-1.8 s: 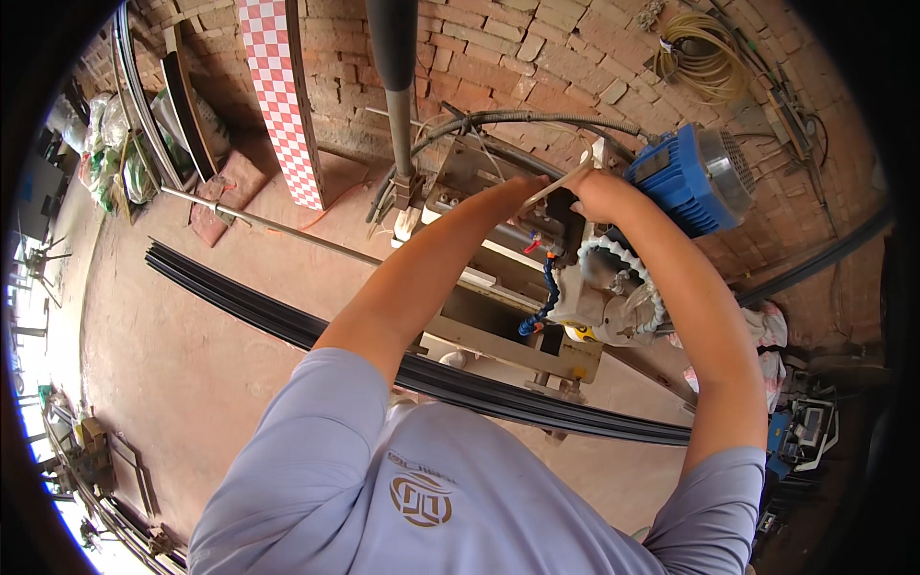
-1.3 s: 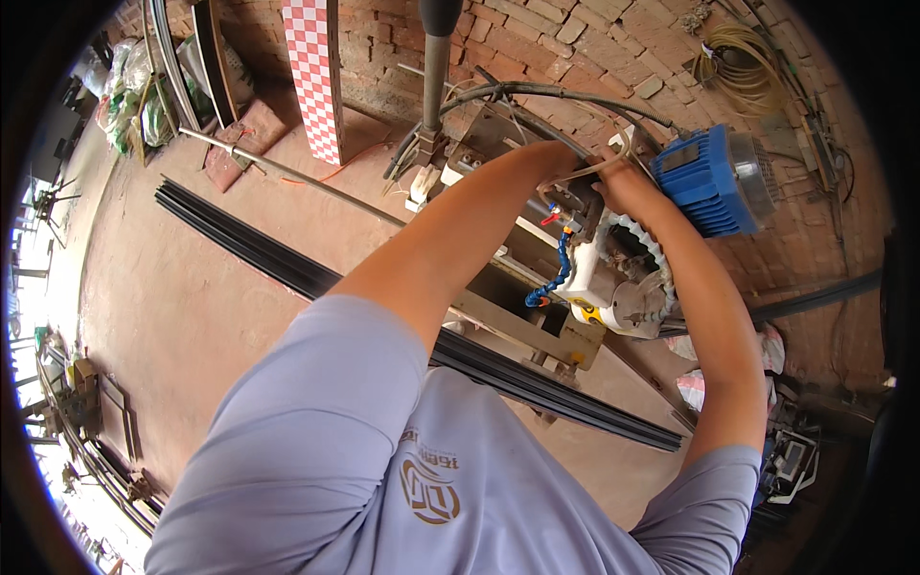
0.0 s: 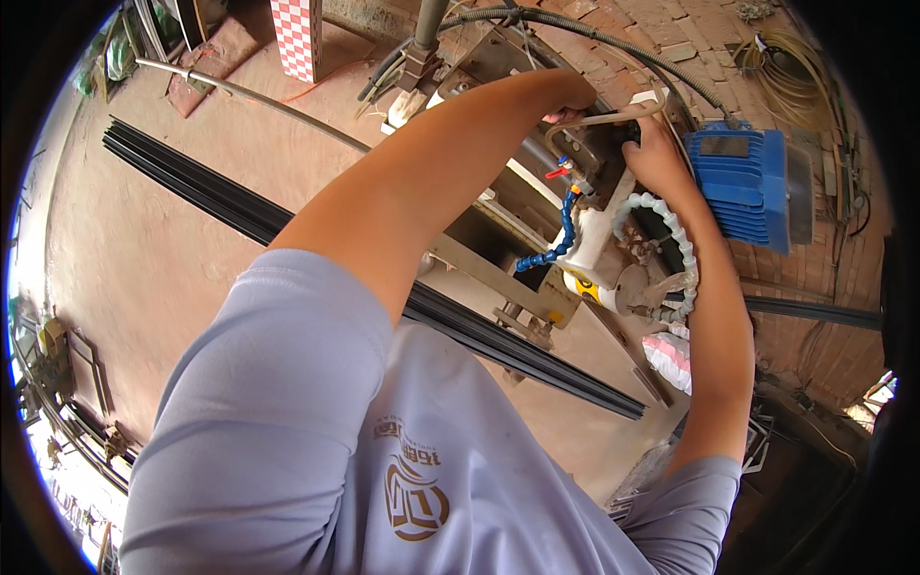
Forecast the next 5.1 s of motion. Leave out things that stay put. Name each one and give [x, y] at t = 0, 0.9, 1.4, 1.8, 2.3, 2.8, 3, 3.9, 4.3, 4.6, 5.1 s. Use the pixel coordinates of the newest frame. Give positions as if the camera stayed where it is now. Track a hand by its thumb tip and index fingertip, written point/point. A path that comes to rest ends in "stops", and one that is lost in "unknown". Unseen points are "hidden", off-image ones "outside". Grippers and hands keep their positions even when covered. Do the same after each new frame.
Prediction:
long black aluminium profile: [410, 299] [410, 299] [410, 299] [410, 299] [410, 299] [410, 299] [410, 299] [410, 299] [426, 324] [442, 330] [463, 331]
left hand: [592, 105]/[578, 109] [609, 103]/[592, 112] [618, 107]/[588, 111] [628, 111]/[615, 121] [619, 108]/[600, 122] [612, 105]/[601, 113] [610, 107]/[603, 111] [249, 257]/[215, 239] [259, 237]/[254, 239] [243, 230]/[257, 230] [243, 223]/[258, 222]
right hand: [631, 141]/[625, 119] [636, 144]/[631, 112] [636, 146]/[633, 113] [635, 147]/[634, 110] [629, 149]/[629, 115] [622, 147]/[622, 127] [619, 145]/[620, 125] [604, 411]/[598, 404] [565, 387]/[552, 386] [563, 382]/[553, 371] [582, 386]/[574, 376]

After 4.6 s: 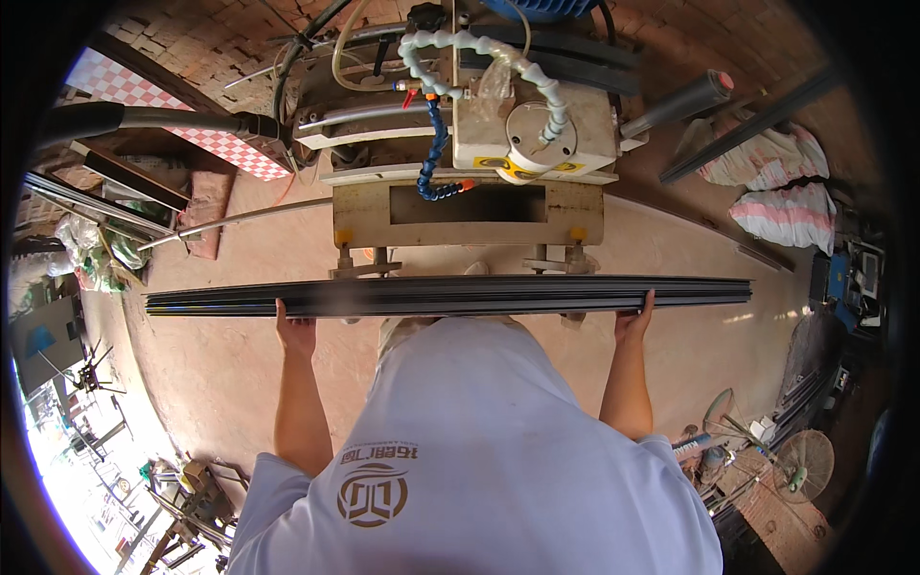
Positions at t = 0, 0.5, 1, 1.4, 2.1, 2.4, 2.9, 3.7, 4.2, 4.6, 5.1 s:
long black aluminium profile: [460, 295] [473, 285] [475, 216] [477, 202] [425, 197] [443, 197] [464, 191] stops
long lever with black grip: [93, 119] [93, 119] [93, 119] [93, 119] [93, 119] [93, 119] [93, 119] [84, 128] [85, 186] [106, 246] [110, 245]
left hand: [277, 301]/[293, 297] [267, 295]/[283, 289] [282, 216]/[300, 221] [284, 206]/[303, 207] [275, 207]/[300, 210] [279, 204]/[307, 213] [133, 183]/[141, 170] unknown
right hand: [653, 293]/[640, 286] [672, 287]/[661, 281] [664, 216]/[657, 225] [659, 205]/[652, 219] [662, 214]/[649, 201] [665, 213]/[644, 208] [738, 158]/[731, 135] [695, 40]/[691, 63] [694, 41]/[689, 66] [686, 46]/[681, 68] [684, 51]/[680, 73]

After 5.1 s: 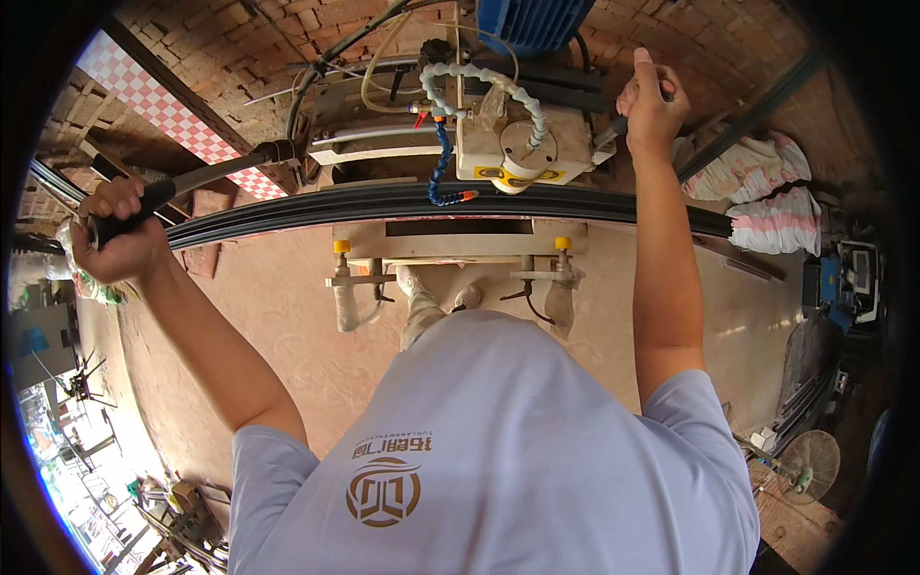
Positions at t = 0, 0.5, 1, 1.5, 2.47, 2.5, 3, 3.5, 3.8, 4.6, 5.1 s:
long black aluminium profile: [457, 201] [457, 201] [457, 201] [457, 201] [436, 201] [439, 202] [444, 202] [446, 202] [444, 201] [428, 201] [428, 202]
long lever with black grip: [135, 208] [140, 222] stops
milling head with blue motor and handle: [523, 147] [523, 148] [522, 146] [522, 146] [526, 145] [526, 145] [523, 148] [524, 147] [520, 147] [464, 145] [426, 144]
left hand: [73, 229]/[102, 217] [81, 248]/[110, 232] [84, 254]/[112, 237] [78, 280]/[114, 224] [340, 229]/[323, 190] stops
right hand: [639, 56]/[639, 76] [639, 57]/[638, 79] [639, 57]/[637, 79] [637, 59]/[639, 83] [649, 65]/[652, 87] [649, 65]/[651, 87] [656, 60]/[652, 82] [656, 61]/[653, 81] [651, 61]/[650, 82] [570, 45]/[566, 38] [526, 25]/[529, 53]

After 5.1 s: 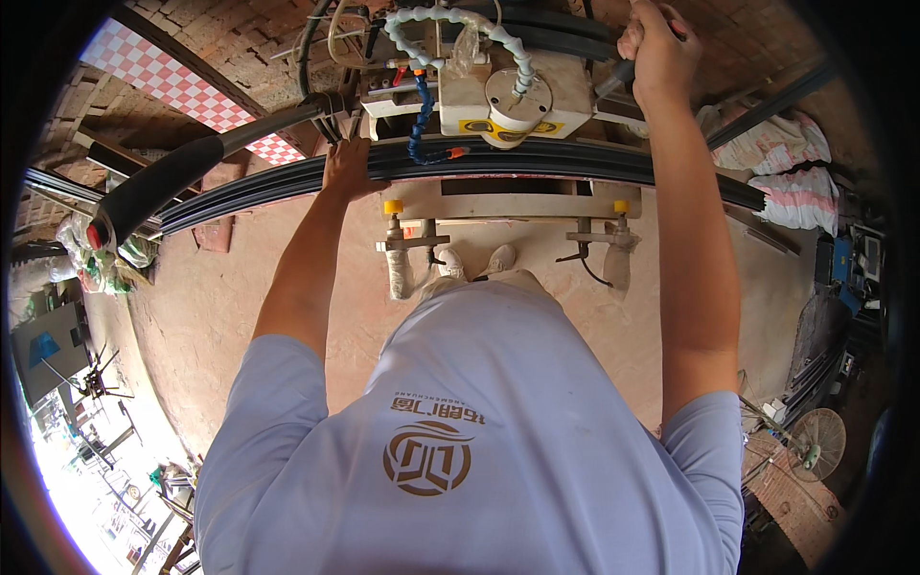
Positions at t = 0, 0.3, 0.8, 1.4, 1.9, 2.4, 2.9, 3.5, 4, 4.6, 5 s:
long black aluminium profile: [482, 158] [479, 158] [477, 159] [485, 158] [480, 160] [492, 156] [491, 159] [489, 158] [481, 159] [460, 168] [445, 160]
milling head with blue motor and handle: [515, 95] [500, 95] [493, 94] [495, 95] [517, 97] [575, 104] [613, 111] [619, 110] [610, 98] stops
left hand: [385, 186]/[369, 141] [385, 185]/[370, 142] [385, 184]/[368, 145] [385, 185]/[371, 145] [385, 185]/[369, 142] [383, 183]/[369, 143] [383, 183]/[368, 145] [381, 184]/[367, 143] [384, 185]/[370, 143] [388, 186]/[373, 145] [375, 195]/[354, 164]
right hand: outside/[645, 22] outside/[629, 13] outside/[623, 12] outside/[617, 11] outside/[653, 27] [700, 29]/[700, 52] [727, 51]/[724, 68] [731, 51]/[727, 67] [729, 123]/[713, 117] [450, 185]/[446, 132] [453, 180]/[449, 132]

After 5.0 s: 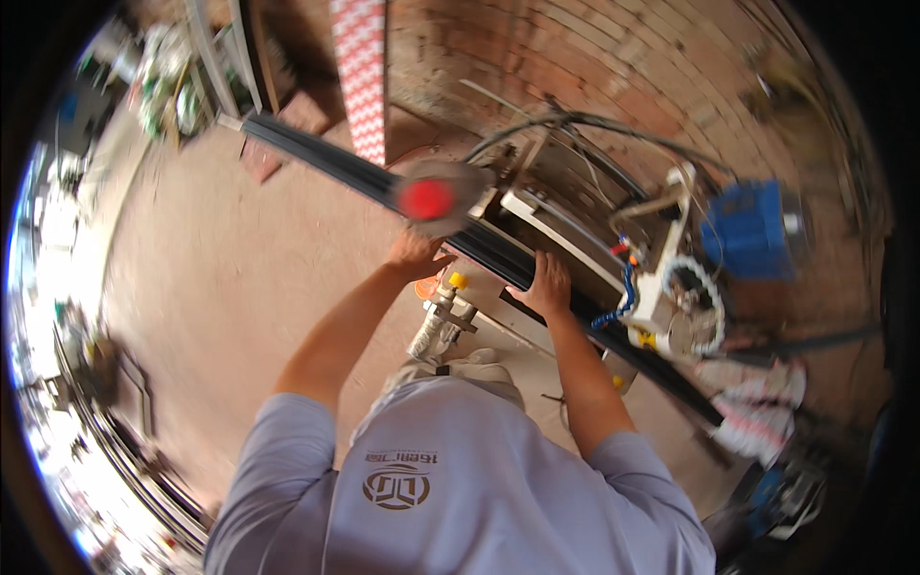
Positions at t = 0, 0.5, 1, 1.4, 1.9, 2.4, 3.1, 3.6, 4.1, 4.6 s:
long black aluminium profile: [503, 257] [523, 255] [543, 265] [550, 272] [546, 273] [553, 289] stops
long lever with black grip: [438, 196] [438, 196] [438, 196] [438, 196] [438, 196] [438, 196] [438, 196] [462, 174] [541, 87] [556, 49]
milling head with blue motor and handle: [676, 305] [676, 305] [676, 305] [676, 305] [676, 305] [676, 305] [676, 305] [676, 305] [671, 328] [672, 328]
left hand: [452, 259]/[457, 223] [425, 283]/[426, 276] [453, 263]/[449, 249] [456, 262]/[453, 248] [414, 288]/[408, 265] [352, 376]/[348, 365] [330, 155]/[378, 107] [365, 45]/[427, 86] outside/[497, 8] outside
right hand: [513, 288]/[538, 251] [523, 287]/[551, 252] [529, 291]/[555, 254] [531, 293]/[556, 255] [527, 290]/[553, 252] [508, 355]/[524, 327] [576, 446]/[597, 440] [745, 389]/[751, 372] [785, 348]/[759, 335] [785, 353]/[762, 342]

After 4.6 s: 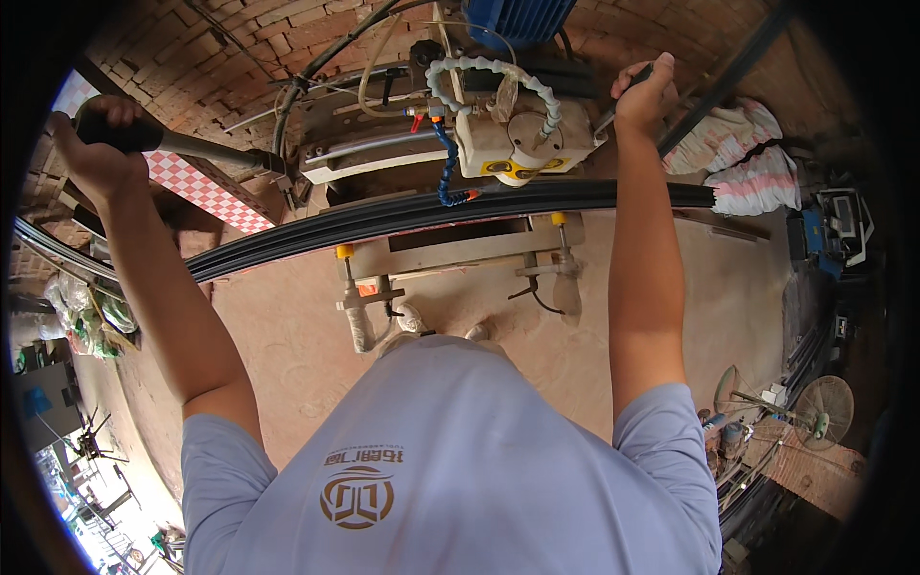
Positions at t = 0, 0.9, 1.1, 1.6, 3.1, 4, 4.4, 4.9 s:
long lever with black grip: [124, 129] [137, 237] [142, 244] [147, 252] [166, 300] [168, 300] [177, 297] [180, 293]
milling head with blue motor and handle: [525, 141] [524, 139] [522, 139] [522, 140] [516, 138] [507, 142] [504, 141] [499, 140]
left hand: [62, 123]/[112, 107] [88, 237]/[117, 247] [93, 247]/[119, 261] [101, 258]/[124, 269] [111, 391]/[139, 309] [103, 375]/[135, 304] [101, 335]/[140, 306] [110, 307]/[139, 312]
right hand: [668, 60]/[635, 72] [639, 47]/[631, 74] [639, 49]/[631, 75] [635, 48]/[630, 76] [611, 45]/[604, 68] [598, 36]/[595, 60] [598, 34]/[595, 56] [597, 33]/[591, 44]

